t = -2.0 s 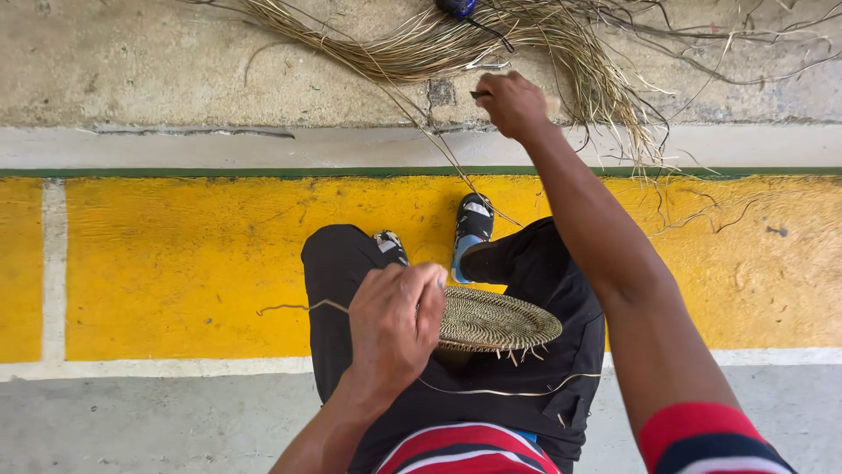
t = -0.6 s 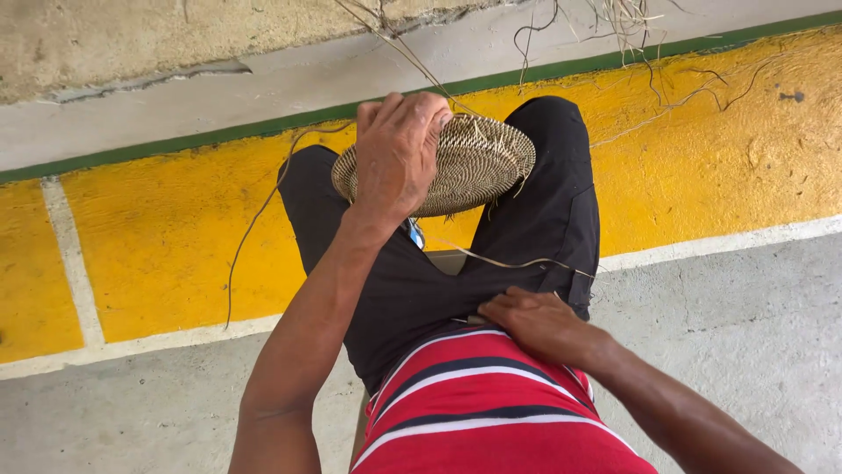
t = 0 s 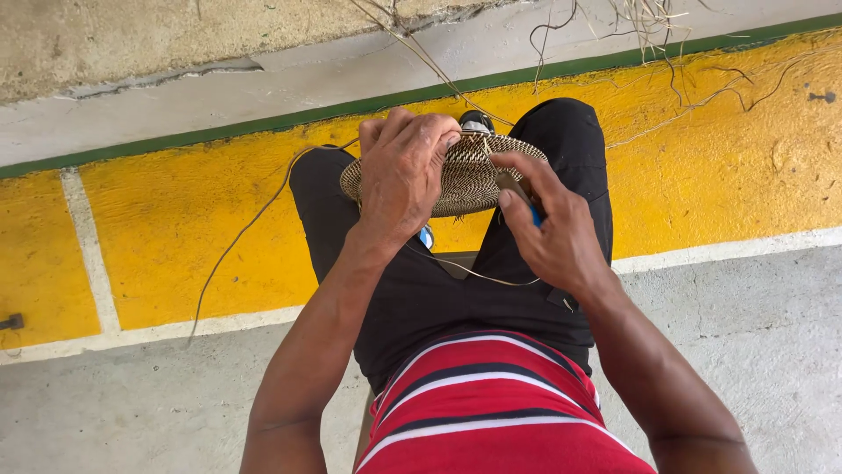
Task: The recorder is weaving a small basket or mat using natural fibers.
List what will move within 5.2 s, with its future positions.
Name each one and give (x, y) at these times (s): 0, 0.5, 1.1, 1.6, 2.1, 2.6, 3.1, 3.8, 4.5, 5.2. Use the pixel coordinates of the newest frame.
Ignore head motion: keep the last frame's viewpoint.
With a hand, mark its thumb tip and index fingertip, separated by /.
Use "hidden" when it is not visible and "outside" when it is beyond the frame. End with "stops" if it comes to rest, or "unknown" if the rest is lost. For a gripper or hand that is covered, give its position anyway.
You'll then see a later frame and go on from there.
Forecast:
round woven fiber mat: (443, 175) (440, 176) (429, 184) (438, 182) (428, 182) (431, 183) (429, 188) (427, 187) (427, 190) (422, 193)
blue-handled awl: (524, 201) (512, 196) (505, 187) (524, 338) (519, 330) stops
long pale weaving fiber strand: (493, 279) (493, 279) (493, 279) (493, 279) (482, 144) (574, 140) (695, 133) (602, 77) (608, 90) (547, 65)
left hand: (459, 137)/(458, 131) (457, 140)/(457, 130) (457, 148)/(457, 137) (453, 140)/(453, 138) (453, 151)/(449, 140) (443, 143)/(437, 134) (444, 158)/(441, 148) (446, 159)/(440, 152) (457, 163)/(443, 155) (441, 164)/(434, 156)
right hand: (504, 196)/(498, 161) (493, 191)/(488, 153) (492, 185)/(489, 145) (530, 342)/(528, 324) (489, 142)/(495, 141) outside/(813, 113) (473, 180)/(478, 174) (473, 173)/(478, 167) (468, 177)/(471, 167) (462, 179)/(462, 167)

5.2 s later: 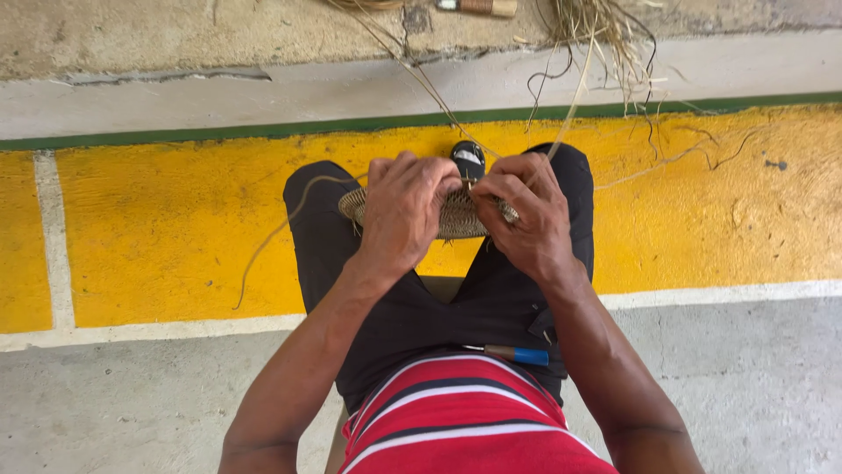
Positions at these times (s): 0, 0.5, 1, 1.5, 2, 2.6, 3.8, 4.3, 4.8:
round woven fiber mat: (438, 208) (444, 240) (437, 240) (436, 240) (435, 234) (429, 232) (439, 210) stops
long pale weaving fiber strand: (574, 103) (608, 252) (641, 274) (636, 275) (639, 285) (473, 185) (552, 321) (485, 119) (487, 94)
left hand: (460, 183)/(454, 175) (441, 250)/(433, 232) (436, 266)/(434, 247) (434, 254)/(424, 235) (456, 265)/(427, 253) (447, 253)/(452, 236) (462, 190)/(466, 172) (456, 189)/(465, 174) (460, 194)/(466, 179)
right hand: (477, 199)/(481, 187) (481, 252)/(483, 236) (481, 268)/(483, 247) (485, 265)/(469, 248) (491, 267)/(474, 253) (472, 173)/(476, 169) (481, 147)/(473, 136) (502, 21)/(512, 9) (482, 8)/(470, 30)

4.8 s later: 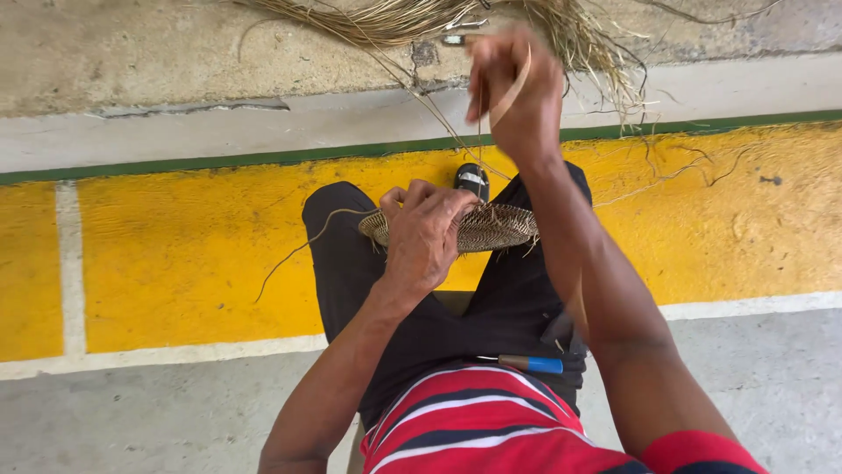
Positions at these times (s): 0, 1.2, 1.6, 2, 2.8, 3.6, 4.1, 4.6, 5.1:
round woven fiber mat: (450, 228) (447, 231) (439, 234) (435, 235) (438, 234) (437, 234) (434, 237) (433, 239) (446, 245)
long pale weaving fiber strand: (489, 125) hidden (471, 167) (505, 185) (488, 152) (481, 162) (471, 175) (481, 176) (521, 316)
left hand: (468, 214)/(475, 200) (476, 206)/(471, 192) (473, 200)/(473, 190) (472, 207)/(463, 188) (468, 219)/(459, 198) (463, 219)/(458, 203) (462, 221)/(459, 203) (462, 226)/(455, 212) (466, 244)/(458, 229)

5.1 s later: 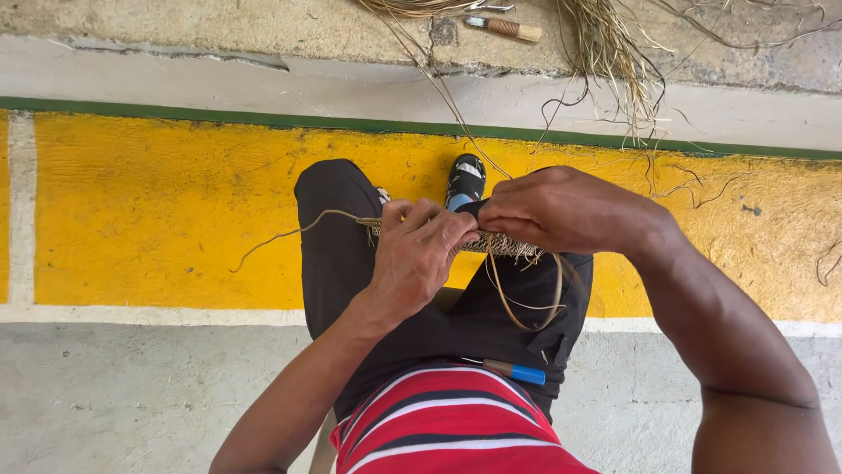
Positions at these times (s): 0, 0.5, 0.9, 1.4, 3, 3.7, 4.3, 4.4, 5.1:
long pale weaving fiber strand: (526, 323) (568, 190) (475, 168) (529, 206) hidden (536, 108) (664, 64) (664, 55) (506, 273)
left hand: (478, 239)/(472, 223) (475, 235)/(475, 219) (480, 232)/(478, 216) (475, 229)/(478, 214) (472, 218)/(488, 198) (469, 215)/(486, 186) (471, 215)/(488, 185) (471, 215)/(487, 185) (464, 220)/(488, 196)
right hand: (492, 233)/(482, 220) (497, 170)/(490, 177) (509, 27)/(516, 65) (555, 202)/(550, 214) unknown

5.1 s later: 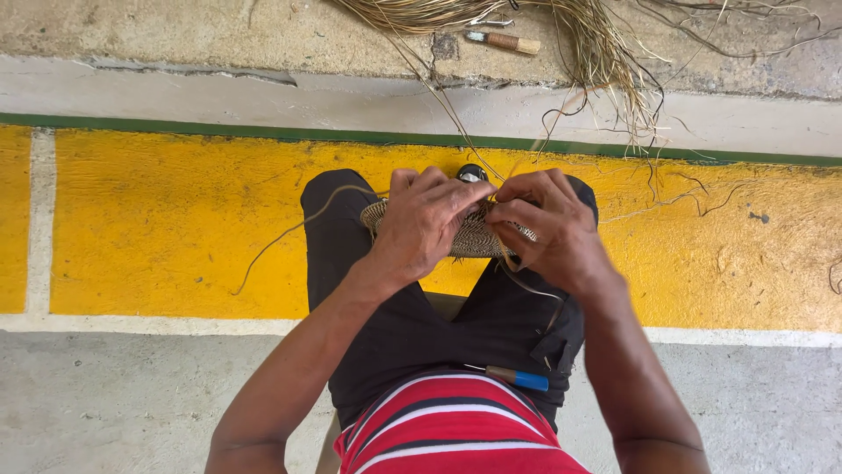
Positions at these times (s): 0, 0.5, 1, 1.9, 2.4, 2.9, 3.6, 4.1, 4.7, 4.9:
round woven fiber mat: (454, 228) (464, 239) (465, 238) (481, 235) (477, 223) (477, 223) (461, 222) (456, 225) (461, 244) (464, 239)
long pale weaving fiber strand: (510, 263) (458, 332) (504, 338) (511, 221) hidden hidden (636, 128) (599, 113) (444, 367) (491, 282)
left hand: (469, 213)/(491, 188) (475, 231)/(492, 199) (479, 236)/(477, 220) (486, 228)/(488, 219) (477, 213)/(485, 203) (482, 200)/(496, 179) (471, 200)/(490, 170) (465, 204)/(491, 173) (471, 249)/(492, 221) (470, 244)/(494, 218)
right hand: (497, 230)/(497, 216) (494, 221)/(486, 213) (486, 225)/(479, 219) (496, 167)/(486, 169) unknown

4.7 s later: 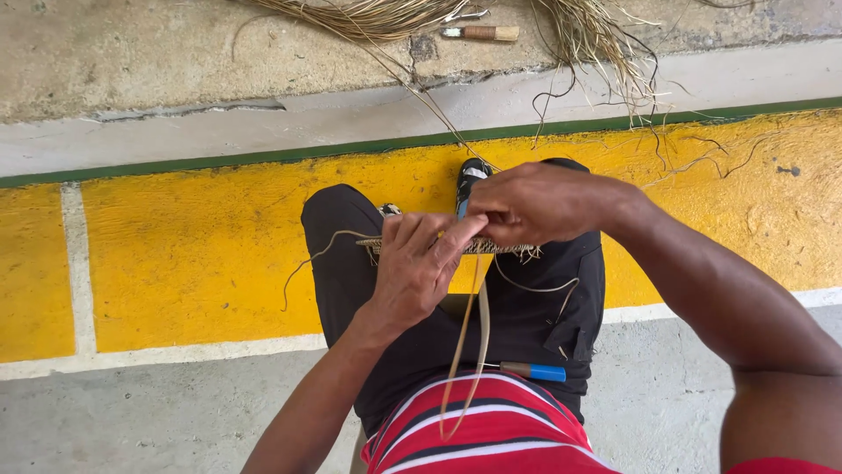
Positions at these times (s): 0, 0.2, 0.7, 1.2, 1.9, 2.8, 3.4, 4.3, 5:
round woven fiber mat: (453, 245) (456, 239) (471, 235) (474, 240) (466, 231) (462, 261) (455, 260) (457, 255) (441, 240)
long pale weaving fiber strand: (455, 369) (492, 277) (463, 157) (489, 262) (416, 129) (376, 173) (401, 173) (393, 195) (422, 157)
left hand: (465, 248)/(478, 217) (464, 243)/(480, 214) (471, 242)/(486, 219) (475, 243)/(491, 222) (461, 222)/(474, 207) (455, 304)/(451, 281) (453, 297)/(437, 283) (463, 271)/(455, 255) (466, 228)/(456, 218)
right hand: (489, 234)/(474, 224) (487, 173)/(486, 170) (468, 21)/(477, 47) (489, 192)/(484, 189) outside (514, 299)/(507, 287) (514, 299)/(486, 286) (506, 282)/(504, 269) (497, 234)/(494, 222)

